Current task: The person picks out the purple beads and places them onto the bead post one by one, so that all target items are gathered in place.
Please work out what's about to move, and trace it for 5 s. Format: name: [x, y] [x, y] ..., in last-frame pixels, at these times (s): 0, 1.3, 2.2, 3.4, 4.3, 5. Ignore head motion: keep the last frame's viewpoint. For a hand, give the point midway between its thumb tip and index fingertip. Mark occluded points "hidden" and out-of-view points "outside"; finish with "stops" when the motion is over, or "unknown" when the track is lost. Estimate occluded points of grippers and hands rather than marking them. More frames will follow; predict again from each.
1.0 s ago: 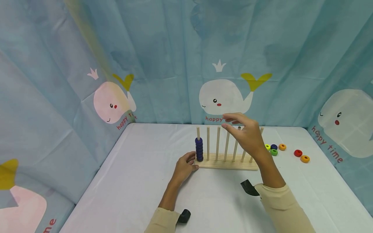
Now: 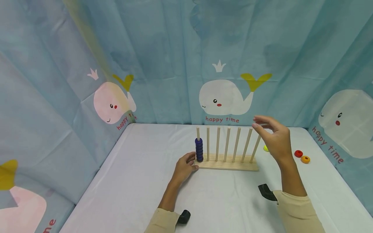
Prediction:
right hand: [252, 122] [276, 127] [276, 138] [276, 147] [273, 151] [274, 142]

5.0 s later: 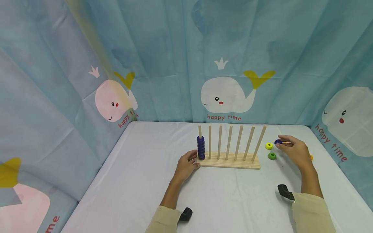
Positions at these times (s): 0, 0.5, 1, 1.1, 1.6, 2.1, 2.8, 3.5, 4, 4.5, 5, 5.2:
purple bead: [279, 142] [279, 135] [277, 130] [277, 129] [275, 125] [272, 123] [263, 118] [244, 118] [230, 118] [218, 120] [208, 121] [205, 122]
right hand: [277, 140] [277, 133] [275, 129] [275, 128] [274, 124] [269, 122] [261, 118] [241, 119] [227, 119] [214, 121] [204, 122] [201, 123]

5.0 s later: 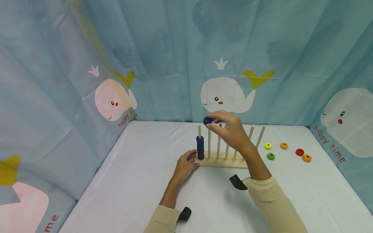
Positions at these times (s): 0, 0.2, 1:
purple bead: [207, 121] [205, 122] [200, 134]

